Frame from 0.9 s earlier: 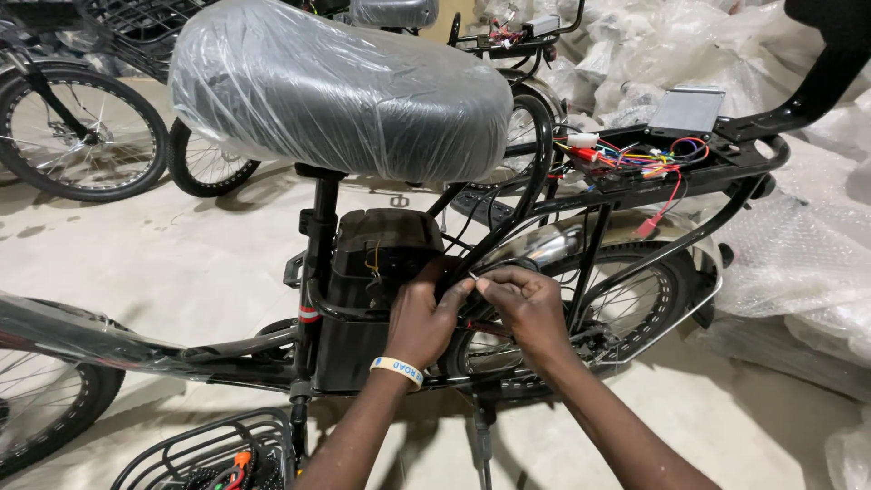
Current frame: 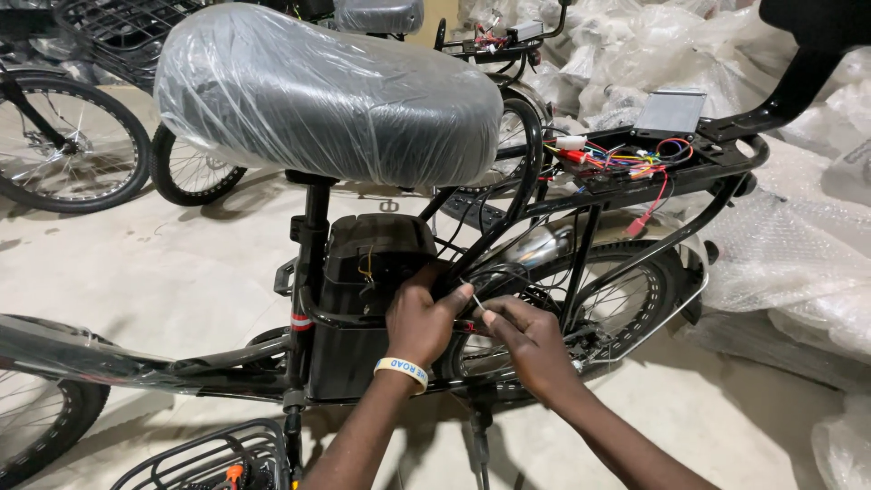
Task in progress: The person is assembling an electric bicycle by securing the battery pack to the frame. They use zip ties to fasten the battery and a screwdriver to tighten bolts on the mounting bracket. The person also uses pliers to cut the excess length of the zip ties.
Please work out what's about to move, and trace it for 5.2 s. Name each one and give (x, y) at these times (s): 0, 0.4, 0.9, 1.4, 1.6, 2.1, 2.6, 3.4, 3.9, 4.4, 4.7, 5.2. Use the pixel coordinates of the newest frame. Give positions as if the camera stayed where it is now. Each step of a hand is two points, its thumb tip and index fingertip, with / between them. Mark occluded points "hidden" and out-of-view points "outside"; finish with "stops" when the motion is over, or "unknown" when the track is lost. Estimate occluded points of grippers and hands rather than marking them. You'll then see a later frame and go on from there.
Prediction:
white zip tie: (478, 302) (480, 294) (474, 295) (477, 290) (478, 290) (476, 290) (475, 309) (508, 316) stops
red and grey scissors: outside outside outside outside outside outside outside outside (266, 475) (381, 378) (438, 382) (491, 361)
left hand: (466, 296)/(434, 289) (468, 295)/(447, 285) (462, 292)/(442, 306) (462, 289)/(443, 306) (466, 292)/(441, 302) (454, 290)/(426, 281) (395, 333)/(381, 295) outside outside/(283, 473) (370, 398)/(368, 355) (438, 239)/(435, 229) (463, 283)/(456, 299)
right hand: (490, 319)/(475, 313) (503, 306)/(488, 296) (493, 303)/(482, 307) (495, 298)/(484, 293) (500, 299)/(484, 295) (488, 288)/(488, 297) (472, 342)/(462, 373) outside (306, 481)/(274, 479) (409, 388)/(405, 349) (427, 426)/(432, 428) (506, 366)/(477, 392)

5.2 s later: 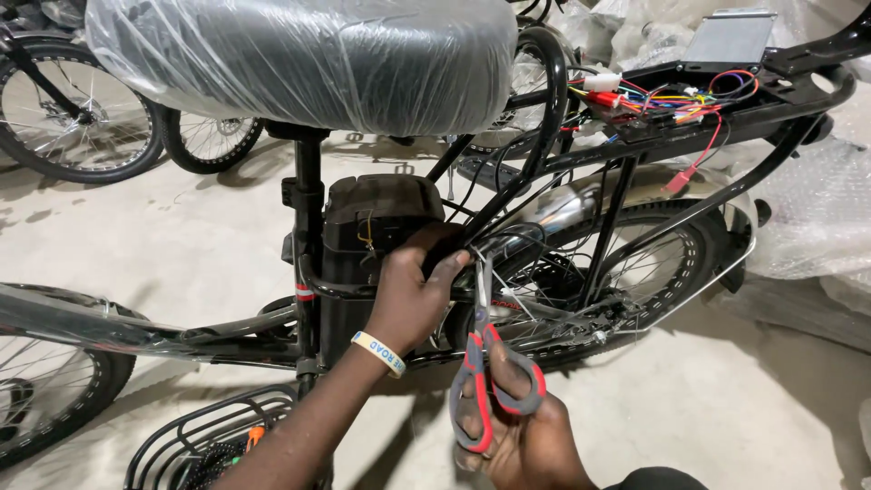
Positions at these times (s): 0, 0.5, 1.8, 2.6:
red and grey scissors: (485, 347) (490, 341) (328, 465) (222, 487)
left hand: (459, 258)/(452, 275) (465, 260)/(437, 291) (280, 357)/(295, 345) outside
right hand: (506, 350)/(474, 377) (512, 336)/(471, 350) outside/(412, 483) outside/(278, 481)

